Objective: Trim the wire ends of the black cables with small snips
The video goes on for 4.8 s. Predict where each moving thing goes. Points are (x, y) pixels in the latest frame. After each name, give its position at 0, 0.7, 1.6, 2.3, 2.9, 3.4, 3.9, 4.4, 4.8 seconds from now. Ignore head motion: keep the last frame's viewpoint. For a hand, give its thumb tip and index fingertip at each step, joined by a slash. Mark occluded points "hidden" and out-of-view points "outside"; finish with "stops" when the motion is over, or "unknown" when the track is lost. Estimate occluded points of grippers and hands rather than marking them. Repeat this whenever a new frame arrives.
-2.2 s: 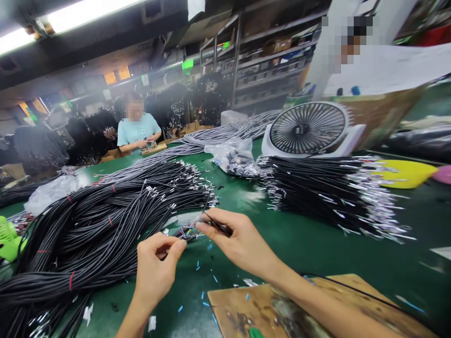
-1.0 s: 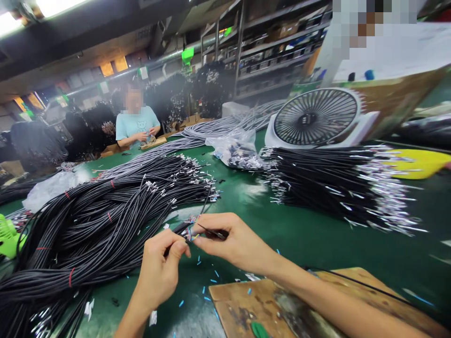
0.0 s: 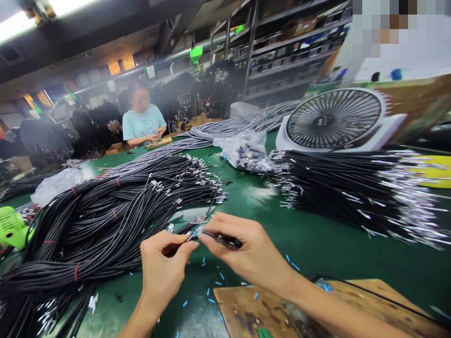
black cable with colored wire ends: (176, 246) (178, 246) (186, 246) (188, 246) (179, 245) stops
left hand: (193, 241)/(195, 244) (196, 249)/(193, 266) (189, 247)/(198, 257) (191, 242)/(201, 269) (185, 239)/(198, 253) (185, 242)/(195, 236) (184, 244)/(195, 237) (183, 244)/(192, 239) (181, 246)/(190, 244)
right hand: (201, 232)/(200, 243) (199, 232)/(200, 245) (202, 226)/(202, 238) (199, 236)/(201, 250) (205, 237)/(199, 247) (205, 228)/(190, 215) (200, 234)/(186, 241) stops

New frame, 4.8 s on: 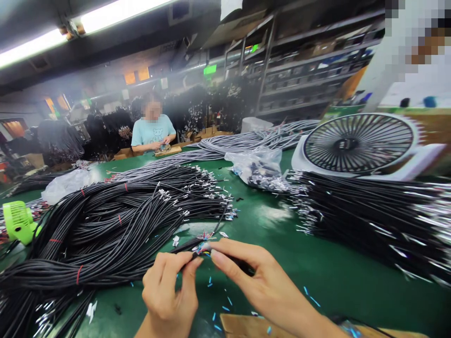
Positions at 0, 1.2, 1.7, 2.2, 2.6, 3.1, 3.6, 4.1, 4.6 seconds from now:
small black snips: (240, 265) (240, 267) (244, 255) (241, 275) (236, 251) (237, 258) (235, 254) (233, 252) (234, 249)
black cable with colored wire ends: (187, 259) (181, 258) (186, 263) (188, 273) (187, 268) (188, 260) (190, 260) (188, 255) (186, 256)
left hand: (188, 260)/(198, 259) (191, 251)/(195, 278) (203, 261)/(204, 270) (204, 271)/(206, 288) (208, 271)/(200, 278) (198, 253)/(202, 274) (200, 256)/(197, 266) (199, 251)/(203, 270) (194, 247)/(201, 265)
right hand: (207, 249)/(193, 254) (209, 253)/(197, 257) (214, 250)/(227, 270) (209, 271)/(226, 295) (204, 259)/(223, 273) (208, 249)/(212, 261) (207, 239)/(226, 258) (212, 244)/(210, 255) (214, 242)/(214, 250)

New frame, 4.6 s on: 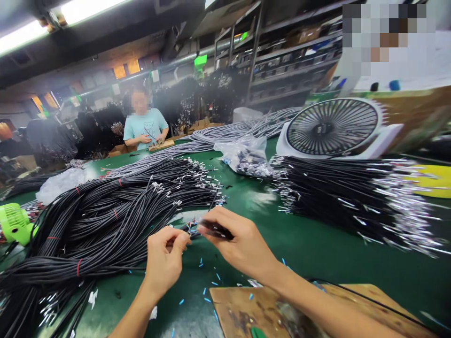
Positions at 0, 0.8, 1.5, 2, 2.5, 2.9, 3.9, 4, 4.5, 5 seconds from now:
small black snips: (220, 230) (231, 221) (230, 250) (225, 237) (228, 241) (223, 243) (232, 226) (234, 222) (225, 222) (229, 227)
black cable with colored wire ends: hidden hidden hidden hidden hidden hidden hidden hidden (168, 222) (187, 236)
left hand: (186, 232)/(192, 248) (189, 241)/(192, 256) (192, 239)/(195, 255) (187, 233)/(190, 246) (195, 242)/(193, 253) (194, 238)/(188, 252) (178, 224)/(181, 229) (173, 226)/(174, 227) (162, 224)/(166, 224) (193, 231)/(191, 212)
right hand: (202, 225)/(202, 233) (210, 213)/(218, 228) (202, 240)/(204, 252) (197, 231)/(193, 226) (203, 233)/(192, 228) (202, 236)/(186, 231) (214, 219)/(203, 208) (216, 213)/(206, 203) (211, 214)/(196, 212) (208, 220)/(210, 235)

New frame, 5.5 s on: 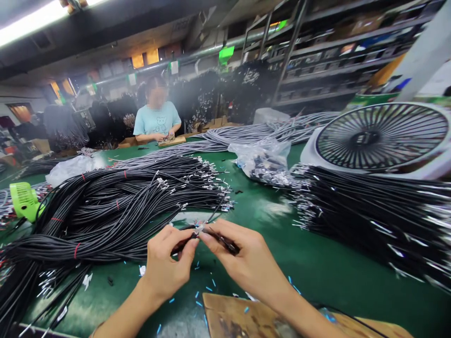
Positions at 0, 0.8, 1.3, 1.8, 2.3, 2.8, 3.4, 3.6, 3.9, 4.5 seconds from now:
small black snips: (225, 242) (225, 247) (229, 246) (230, 241) (225, 233) (223, 247) (224, 274) (227, 233) (229, 223) (227, 246)
black cable with colored wire ends: (183, 242) (178, 240) (179, 236) (182, 244) (180, 248) (183, 248) (181, 245) (183, 248) (188, 254) (180, 245)
left hand: (192, 237)/(197, 239) (185, 234)/(191, 232) (186, 233)/(193, 246) (193, 240)/(195, 246) (192, 243)/(194, 252) (188, 242)/(194, 251) (187, 237)/(195, 258) (191, 242)/(195, 264) (199, 249)/(204, 266) (197, 249)/(189, 262)
right hand: (201, 230)/(202, 245) (200, 233)/(186, 234) (200, 231)/(193, 239) (207, 235)/(211, 259) (200, 228)/(213, 250) (203, 236)/(201, 251) (216, 248)/(194, 256) (197, 238)/(201, 247) (203, 224)/(206, 231) (202, 236)/(205, 254)

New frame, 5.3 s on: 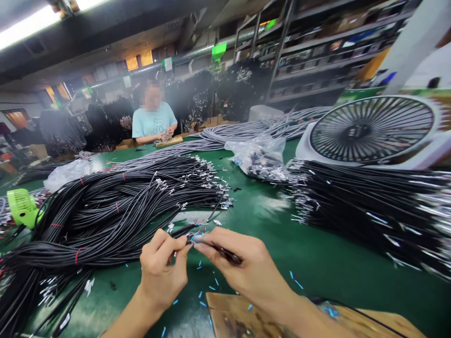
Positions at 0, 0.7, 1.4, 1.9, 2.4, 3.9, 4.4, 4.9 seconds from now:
small black snips: (227, 253) (230, 251) (229, 250) (231, 251) (226, 241) (232, 237) (230, 240) (231, 243)
left hand: (180, 238)/(190, 248) (175, 236)/(185, 250) (179, 239)/(187, 246) (181, 237)/(191, 254) (192, 244)/(196, 255) (193, 244)/(195, 254) (193, 242)/(191, 248) (190, 241)/(189, 249)
right hand: (196, 240)/(197, 255) (198, 236)/(185, 246) (198, 236)/(186, 243) (202, 235)/(188, 236) (200, 234)/(205, 246) (205, 228)/(208, 244) (205, 234)/(218, 254) (208, 237)/(210, 255)

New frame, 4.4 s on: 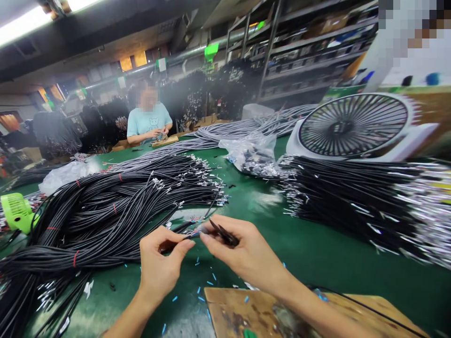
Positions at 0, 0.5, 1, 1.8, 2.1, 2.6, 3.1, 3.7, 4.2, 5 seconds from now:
small black snips: (225, 235) (226, 238) (232, 239) (230, 244) (230, 243) (231, 241) (235, 240) (228, 238) (228, 241) (223, 242)
left hand: (190, 239)/(189, 245) (187, 238)/(187, 246) (188, 240)/(186, 247) (187, 239)/(186, 246) (188, 240)/(186, 249) (188, 241)/(187, 249) (186, 237)/(186, 249) (190, 244)/(190, 257) (187, 241)/(187, 246) (185, 238)/(192, 249)
right hand: (202, 230)/(215, 249) (204, 233)/(207, 250) (204, 231)/(216, 253) (208, 234)/(198, 235) (206, 235)/(196, 235) (202, 234)/(195, 232) (207, 230)/(200, 222) (203, 235)/(195, 231) (200, 236)/(198, 234) (206, 239)/(192, 231)

